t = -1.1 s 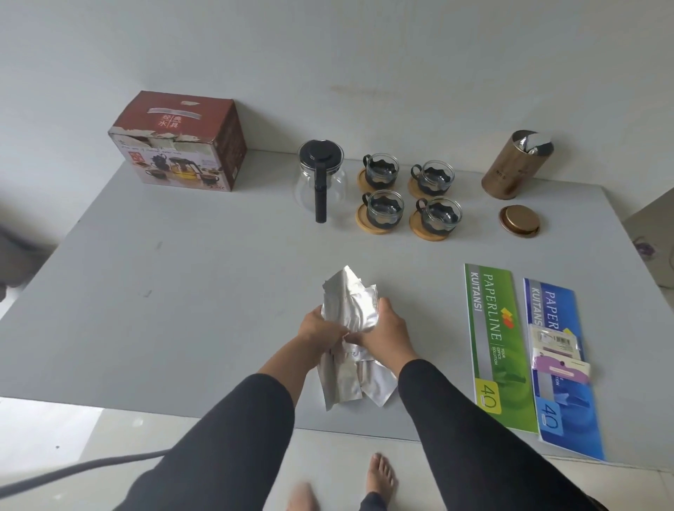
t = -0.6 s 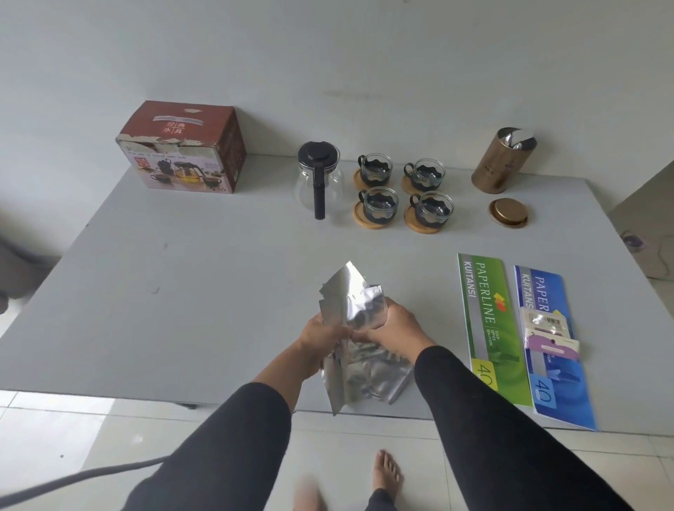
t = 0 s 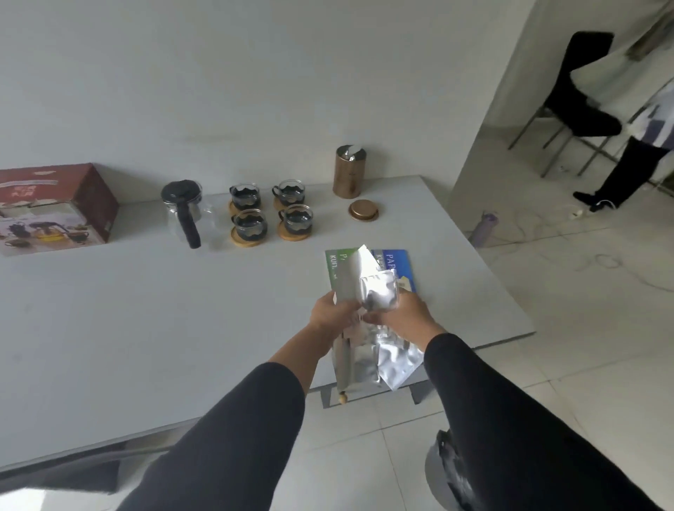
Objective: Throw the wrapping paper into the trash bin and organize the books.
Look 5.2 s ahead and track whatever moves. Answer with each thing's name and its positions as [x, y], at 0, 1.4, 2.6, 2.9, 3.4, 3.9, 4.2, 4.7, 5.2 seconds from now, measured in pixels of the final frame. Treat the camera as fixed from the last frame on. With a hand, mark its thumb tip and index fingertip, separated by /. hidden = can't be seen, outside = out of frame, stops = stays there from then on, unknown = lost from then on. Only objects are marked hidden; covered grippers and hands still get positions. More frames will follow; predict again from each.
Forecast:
silver foil wrapping paper: [369, 320] [530, 472] [579, 501] hidden hidden hidden hidden hidden hidden
green receipt book: [333, 272] [333, 272] [333, 272] [333, 272] [333, 272] [369, 286] [361, 288] [346, 298] [415, 268]
blue receipt book: [398, 284] [398, 284] [398, 284] [398, 284] [398, 284] [407, 299] [393, 292] [364, 310] [423, 266]
small pink and white packet: [401, 293] [401, 293] [401, 293] [401, 293] [401, 293] [407, 292] [388, 279] [360, 301] [419, 256]
left hand: [362, 303]/[362, 301] [514, 446]/[531, 436] [527, 290]/[515, 297] [395, 275]/[391, 282] [393, 287]/[386, 297] [392, 274]/[372, 287] [371, 264]/[350, 282] [344, 280]/[335, 294] [406, 237]/[392, 249]
right hand: [359, 316]/[378, 302] [548, 476]/[555, 459] [564, 293]/[560, 296] [450, 274]/[455, 276] [420, 275]/[428, 282] [406, 282]/[412, 282] [385, 267]/[390, 269] [355, 284]/[364, 289] [416, 235]/[423, 244]

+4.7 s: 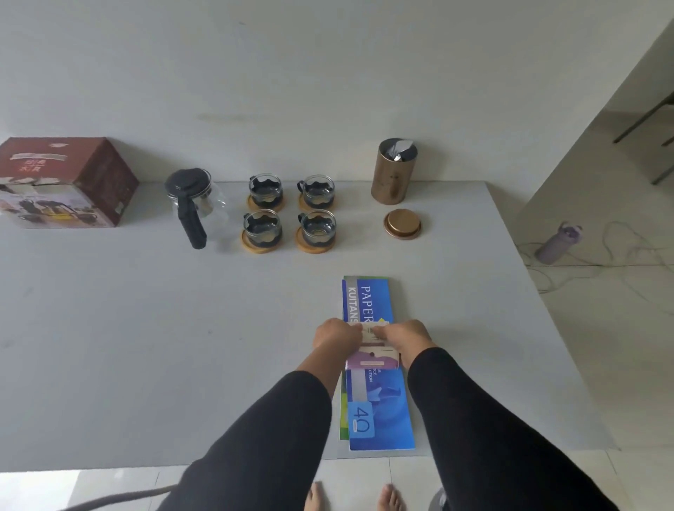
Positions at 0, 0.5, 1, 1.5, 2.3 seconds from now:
green receipt book: [344, 363] [430, 354] hidden hidden hidden
blue receipt book: [375, 361] [461, 322] [471, 245] [455, 238] [445, 232]
small pink and white packet: [373, 347] [458, 305] [464, 233] [453, 226] [444, 221]
left hand: [355, 322]/[343, 334] [445, 281]/[425, 290] [455, 212]/[437, 221] [443, 209]/[427, 215] [433, 201]/[420, 200]
right hand: [368, 331]/[378, 336] [459, 281]/[466, 294] [472, 211]/[477, 218] [459, 204]/[470, 216] [445, 204]/[451, 207]

